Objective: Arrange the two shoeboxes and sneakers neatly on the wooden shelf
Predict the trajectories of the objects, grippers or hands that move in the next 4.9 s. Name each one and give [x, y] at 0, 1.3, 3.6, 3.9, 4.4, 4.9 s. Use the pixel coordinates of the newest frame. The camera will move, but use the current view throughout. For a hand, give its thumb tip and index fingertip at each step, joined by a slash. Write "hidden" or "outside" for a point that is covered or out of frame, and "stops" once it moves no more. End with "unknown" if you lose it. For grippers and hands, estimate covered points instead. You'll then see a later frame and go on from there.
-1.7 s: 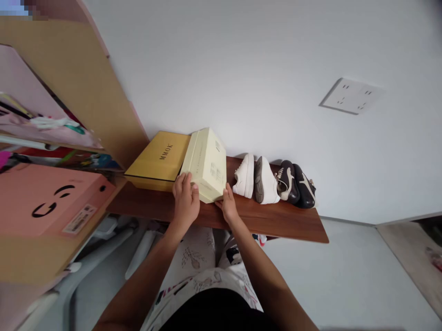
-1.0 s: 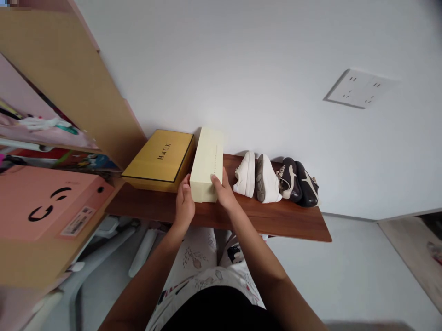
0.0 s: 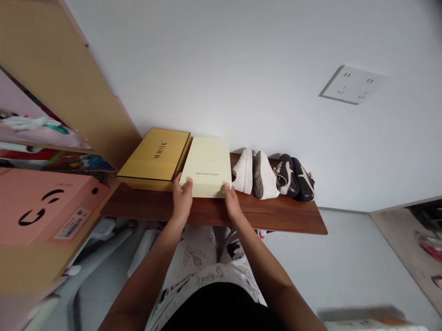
left hand: [189, 179]/[183, 174] [251, 188]/[242, 182] [288, 190]/[289, 187] [286, 191]/[287, 186] [241, 219]/[242, 209] [185, 222]/[184, 217]
right hand: [227, 185]/[223, 180] [265, 193]/[269, 189] [298, 195]/[299, 187] [296, 196]/[298, 188] [281, 209]/[285, 199] [266, 213]/[266, 205]

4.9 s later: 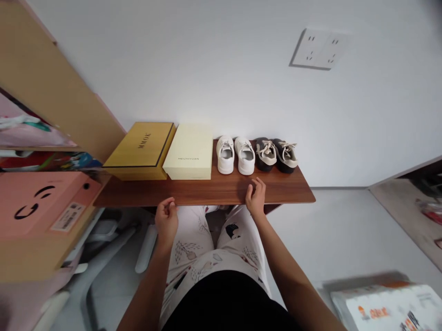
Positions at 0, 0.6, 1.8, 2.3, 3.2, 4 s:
yellow MMOK shoebox: [141, 149] [141, 149] [126, 145] [133, 147] [143, 150] [144, 150]
left hand: [172, 203]/[172, 200] [164, 204]/[166, 201] [119, 154]/[109, 157] [146, 178]/[143, 179] [154, 183]/[150, 184] [236, 161]/[234, 159]
right hand: [251, 188]/[251, 181] [252, 189]/[249, 182] [212, 175]/[214, 175] [194, 163]/[197, 172] [185, 180]/[181, 179] [251, 157]/[253, 162]

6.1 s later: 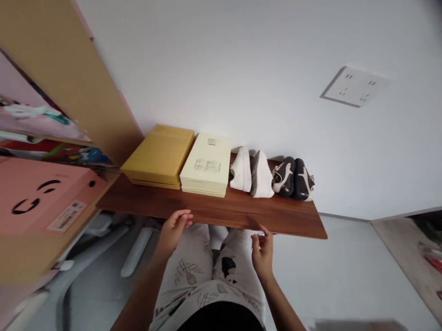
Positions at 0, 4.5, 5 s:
left hand: [189, 214]/[189, 214] [107, 159]/[136, 158] [141, 175]/[145, 174]
right hand: [258, 238]/[260, 228] [148, 157]/[172, 153] [162, 161]/[172, 152]

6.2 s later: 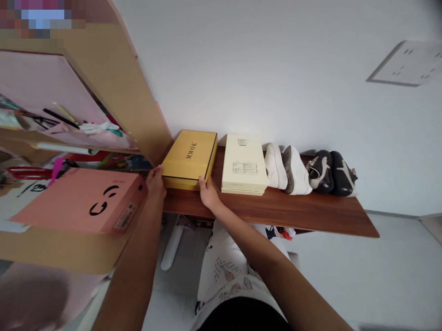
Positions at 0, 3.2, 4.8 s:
cream shoebox: [244, 164] [247, 161] [235, 162]
left hand: [161, 167]/[160, 170] [225, 183]/[227, 183] [220, 177]/[216, 175]
right hand: [201, 176]/[205, 173] [269, 172]/[269, 162] [257, 182]/[255, 175]

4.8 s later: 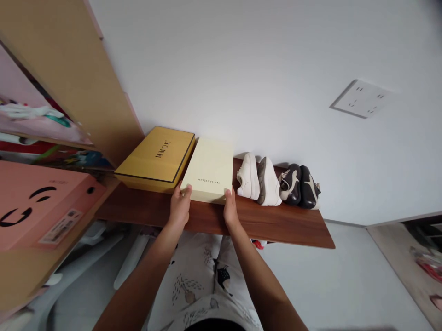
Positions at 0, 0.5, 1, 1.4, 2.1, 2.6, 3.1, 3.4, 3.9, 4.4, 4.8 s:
right hand: [229, 192]/[229, 184] [233, 196]/[234, 187] [271, 202]/[274, 200] [270, 200]/[273, 197] [263, 196]/[264, 190] [260, 195]/[261, 189] [259, 195]/[259, 189] [259, 195]/[259, 189] [293, 192]/[295, 184] [303, 201]/[309, 196] [308, 207]/[309, 198]

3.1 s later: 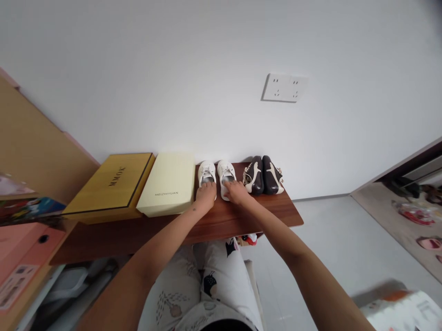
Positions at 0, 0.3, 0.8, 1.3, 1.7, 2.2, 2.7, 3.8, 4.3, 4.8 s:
left hand: [210, 198]/[213, 189] [209, 194]/[213, 189] [240, 198]/[241, 185] [261, 192]/[255, 186] [264, 194]/[262, 185] [262, 194]/[262, 187] [263, 189]/[264, 181] [159, 238]/[160, 239] [150, 203]/[152, 210] [152, 203]/[151, 210]
right hand: [225, 195]/[225, 189] [225, 196]/[224, 190] [251, 184]/[253, 176] [269, 189]/[274, 183] [275, 194]/[274, 185] [271, 194]/[269, 184] [271, 189]/[268, 181] [258, 210]/[257, 208] [224, 187]/[224, 183] [218, 194]/[221, 187]

